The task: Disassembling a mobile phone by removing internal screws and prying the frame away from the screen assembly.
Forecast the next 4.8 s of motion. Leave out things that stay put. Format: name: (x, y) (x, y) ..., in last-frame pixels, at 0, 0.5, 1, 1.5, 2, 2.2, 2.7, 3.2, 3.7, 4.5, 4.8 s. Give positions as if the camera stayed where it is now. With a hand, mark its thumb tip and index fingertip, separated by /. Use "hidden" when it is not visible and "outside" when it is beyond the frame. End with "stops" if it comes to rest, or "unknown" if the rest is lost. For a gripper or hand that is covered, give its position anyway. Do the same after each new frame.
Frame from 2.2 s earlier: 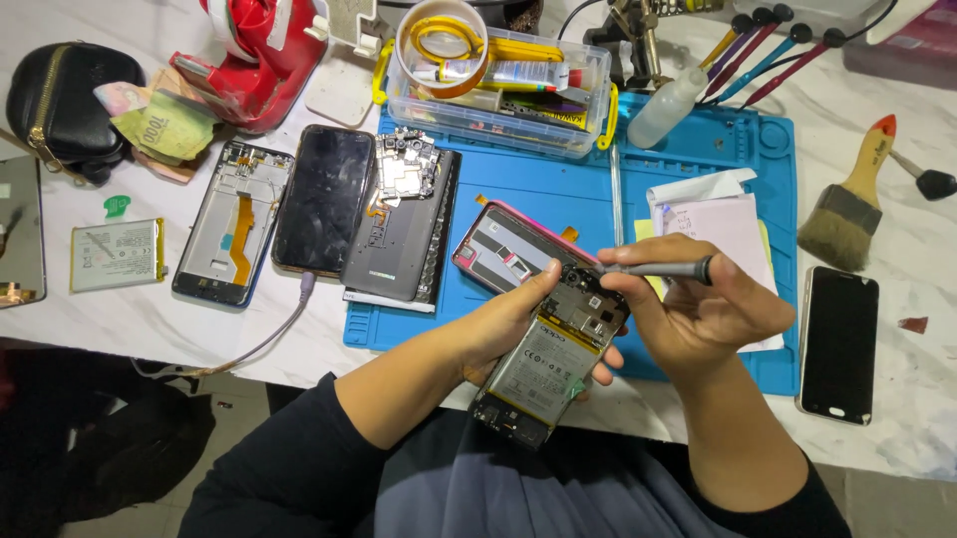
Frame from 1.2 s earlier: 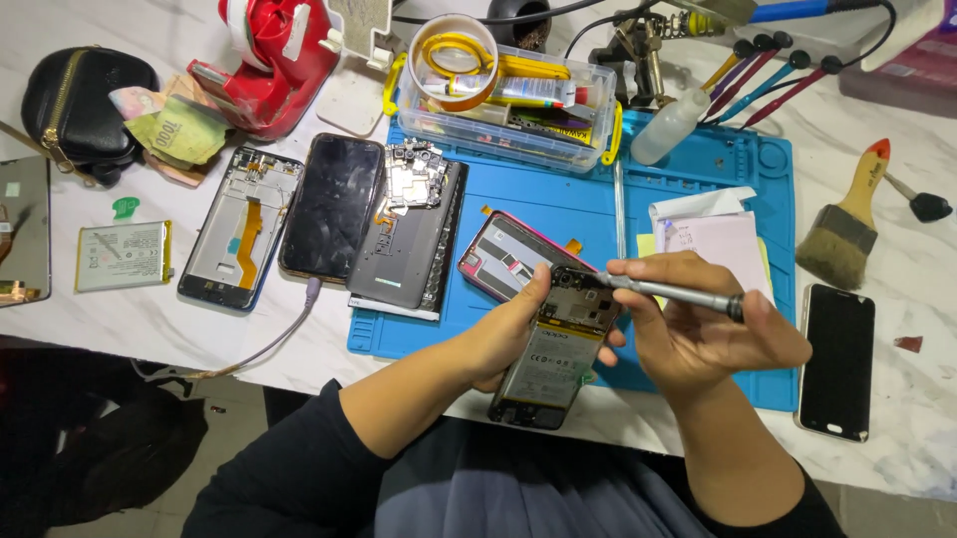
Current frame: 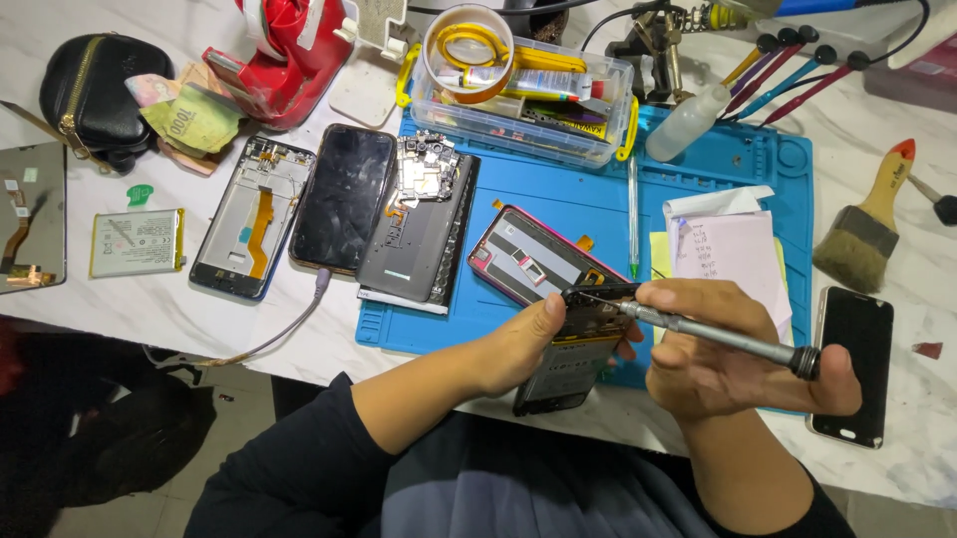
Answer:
opened Oppo smartphone: (573, 350) (572, 344) (572, 345) (568, 336) (626, 241) (646, 197) (612, 194) (600, 192) stops
silver precision screwdriver: (703, 330) (671, 348) (693, 353) (677, 321) (709, 303) (734, 286) (690, 273) (683, 270) (676, 272) (681, 278) (677, 270)
left hand: (554, 300)/(635, 317) (542, 272)/(624, 315) (553, 283)/(635, 303) (537, 294)/(625, 284) (631, 276)/(657, 193) (659, 238)/(678, 155) (620, 238)/(640, 155) (613, 245)/(629, 146) stops
right hand: (771, 368)/(667, 346) (642, 350)/(662, 313) (686, 362)/(809, 403) (659, 339)/(753, 342) (721, 326)/(741, 312) (710, 298)/(775, 283) (672, 282)/(708, 274) (680, 281)/(684, 275) (675, 281)/(683, 274) (657, 276)/(684, 273) (678, 273)/(672, 273)

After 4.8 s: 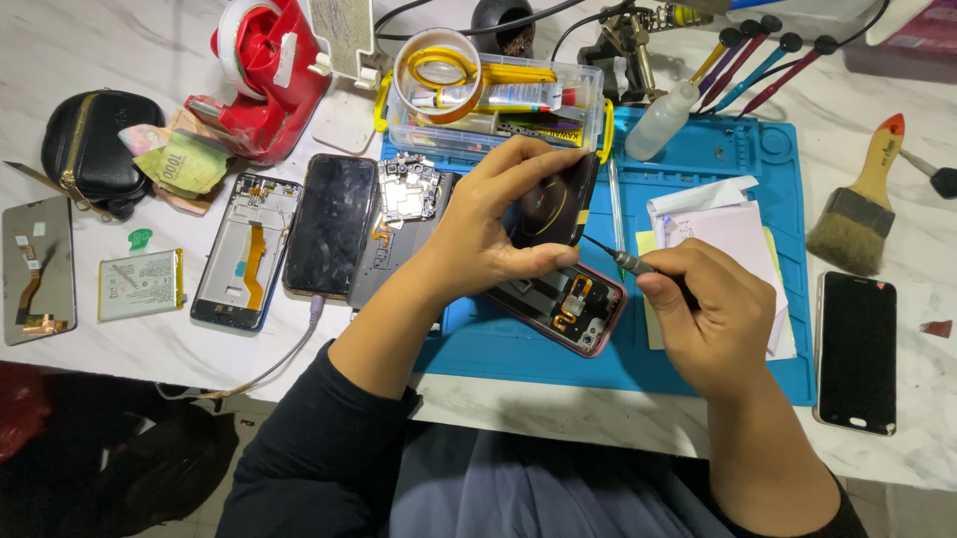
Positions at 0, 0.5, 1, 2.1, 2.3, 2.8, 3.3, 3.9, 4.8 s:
opened Oppo smartphone: (555, 205) (553, 203) (553, 203) (553, 207) (554, 208) (555, 208) (553, 207) (553, 209) (533, 258)
silver precision screwdriver: (643, 269) (641, 270) (642, 275) (643, 277) (635, 272) (635, 274) (635, 273) (639, 280) (642, 289)
left hand: (573, 254)/(578, 151) (571, 259)/(578, 150) (572, 261)/(579, 148) (571, 260)/(578, 151) (574, 265)/(578, 152) (575, 267)/(580, 152) (574, 264)/(579, 150) (572, 267)/(577, 149) (461, 169)/(601, 172)
right hand: (642, 273)/(641, 272) (635, 279)/(640, 280) (633, 284)/(640, 278) (629, 284)/(642, 276) (646, 277)/(637, 294) (639, 282)/(633, 291) (638, 280)/(632, 279) (622, 290)/(636, 280) (619, 298)/(647, 281)

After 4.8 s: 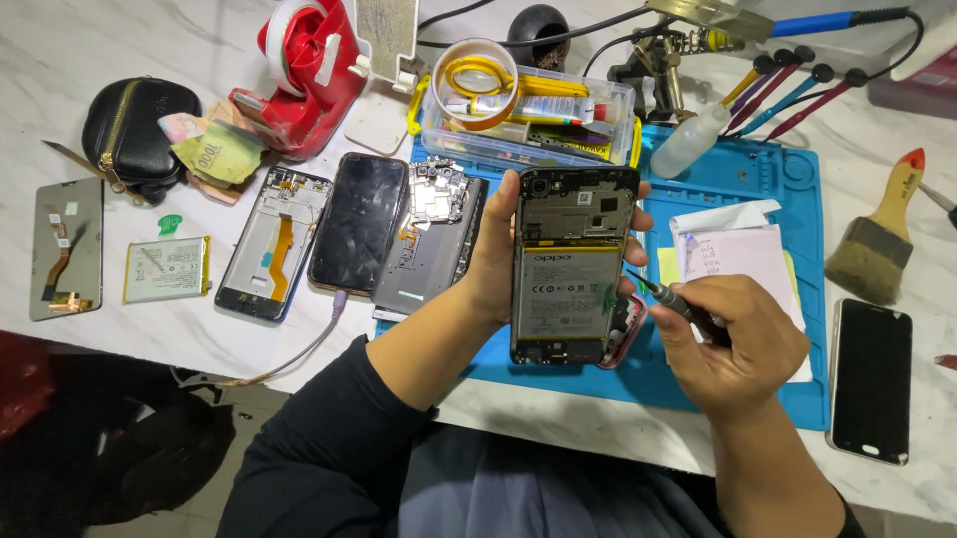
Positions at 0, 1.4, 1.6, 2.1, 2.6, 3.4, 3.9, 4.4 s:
opened Oppo smartphone: (573, 266) (404, 156) (402, 159) (412, 158) stops
silver precision screwdriver: (676, 303) (679, 212) (673, 214) (617, 256) (620, 254) (623, 251) (610, 253) (619, 250)
pink-edged phone back cover: (624, 329) (624, 329) (624, 329) (557, 266) (559, 250) (556, 238) (551, 253) (553, 244)
left hand: (510, 175)/(645, 187) (298, 88)/(421, 62) (293, 85)/(436, 69) (297, 95)/(456, 83) (299, 95)/(463, 84) (300, 99)/(462, 86) (293, 97)/(454, 86) (301, 98)/(449, 81)
right hand: (653, 310)/(681, 296) (681, 236)/(693, 201) (678, 240)/(690, 197) (614, 270)/(616, 269) (625, 263)/(622, 265) (628, 259)/(627, 261) (605, 266)/(608, 271) (613, 262)/(615, 263)

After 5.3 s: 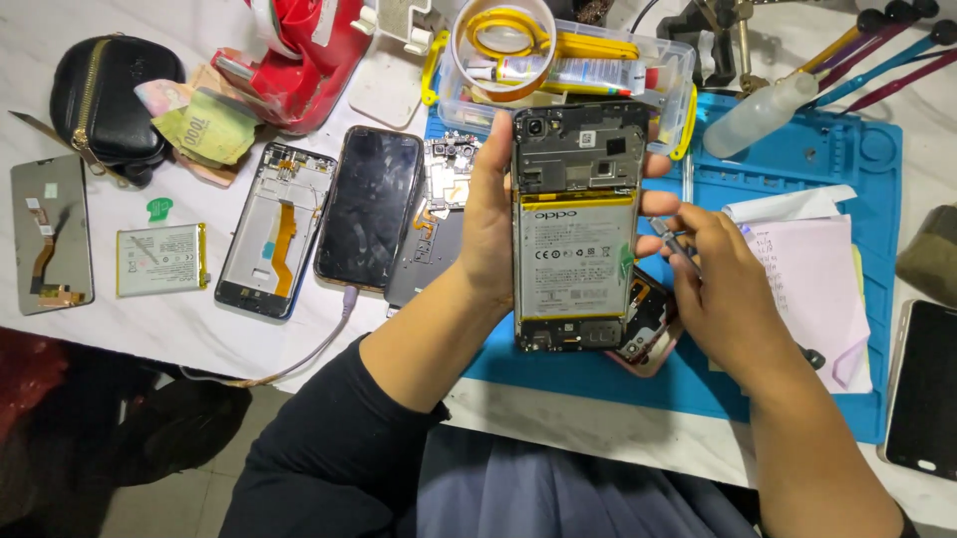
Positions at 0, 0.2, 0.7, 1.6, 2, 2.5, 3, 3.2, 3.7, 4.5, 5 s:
opened Oppo smartphone: (577, 227) (585, 231) (589, 225) (598, 239) (622, 239) (639, 229) (655, 227) (674, 223) (710, 251) (717, 239) (720, 241)
silver precision screwdriver: (676, 245) (678, 241) hidden hidden (687, 213) stops
left hand: (499, 115)/(649, 137) (512, 120)/(650, 134) (510, 131)/(650, 137) (504, 169)/(678, 182) (609, 183)/(628, 157) (683, 243)/(654, 179) (696, 261)/(658, 164) (700, 273)/(669, 176) (719, 327)/(692, 205) (715, 320)/(691, 196) (710, 319)/(693, 188)
right hand: (678, 255)/(676, 210) (682, 260)/(675, 216) (662, 297)/(629, 270) (636, 316)/(630, 291) (604, 348)/(643, 252) (614, 324)/(659, 228) (618, 335)/(675, 236) (643, 330)/(693, 235) (747, 287)/(754, 267) (744, 285)/(743, 291) (745, 293)/(750, 296)

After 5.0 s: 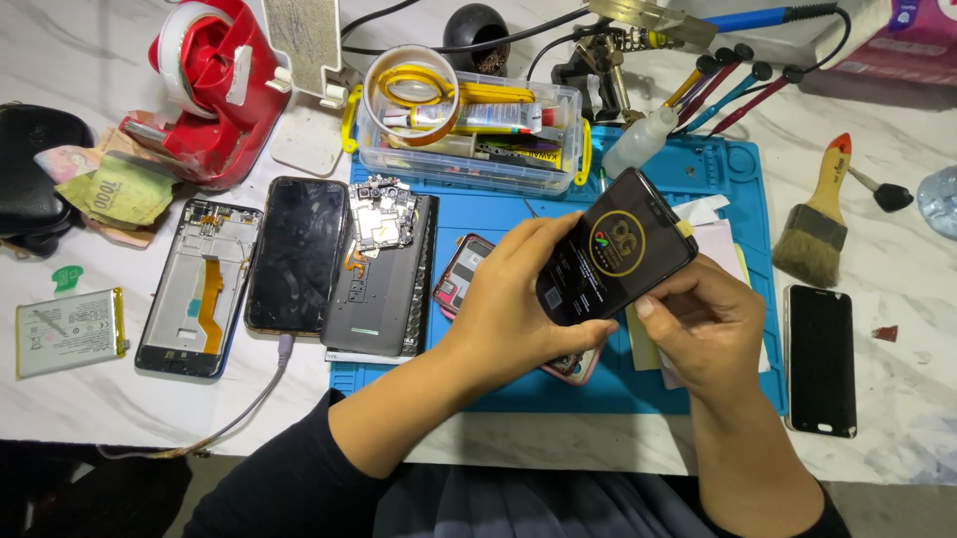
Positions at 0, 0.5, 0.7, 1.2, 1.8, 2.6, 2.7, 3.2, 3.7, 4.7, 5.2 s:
opened Oppo smartphone: (613, 254) (622, 255) (617, 255) (614, 252) (611, 246) (618, 252) (613, 251) (619, 242) (688, 219) (695, 259) (693, 264)
left hand: (612, 323)/(580, 212) (595, 321)/(567, 209) (586, 316)/(559, 207) (589, 318)/(560, 210) (592, 323)/(562, 206) (589, 312)/(560, 204) (584, 305)/(558, 205) (605, 321)/(554, 209) (571, 350)/(578, 227) (566, 403)/(606, 289) (561, 364)/(603, 259)
right hand: (642, 296)/(648, 299) (646, 306)/(650, 277) (647, 318)/(657, 265) (647, 311)/(653, 267) (637, 295)/(646, 296) (640, 309)/(645, 260) (632, 309)/(641, 234) (608, 316)/(588, 325) (598, 339)/(587, 331) (611, 284)/(604, 272) (605, 286)/(600, 269)

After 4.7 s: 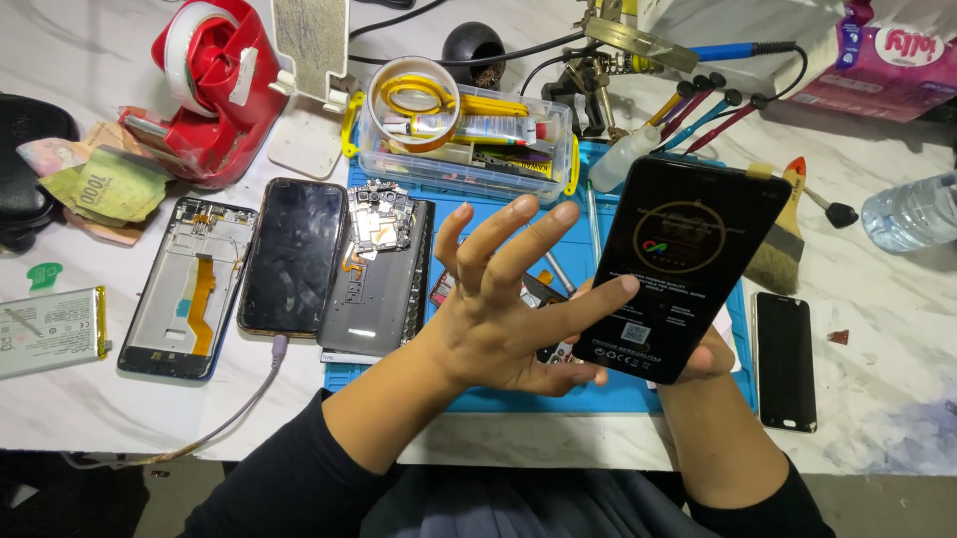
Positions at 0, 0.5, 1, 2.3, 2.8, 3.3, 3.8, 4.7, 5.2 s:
opened Oppo smartphone: (677, 269) (676, 273) (671, 267) (689, 242) (692, 242) (680, 253) (618, 244) (616, 257) (617, 258)
left hand: (600, 388)/(631, 284) (592, 353)/(627, 257) (600, 347)/(631, 251) (620, 427)/(670, 352) (623, 428)/(671, 354) (626, 408)/(668, 326) (618, 328)/(545, 183) (616, 330)/(579, 215) (610, 330)/(583, 216)
right hand: (600, 292)/(592, 281) (594, 295)/(588, 278) (593, 296)/(588, 274) (602, 308)/(601, 271) (608, 312)/(609, 263) (638, 345)/(641, 254) (614, 344)/(618, 249) (651, 302)/(652, 301) (644, 300)/(652, 305)

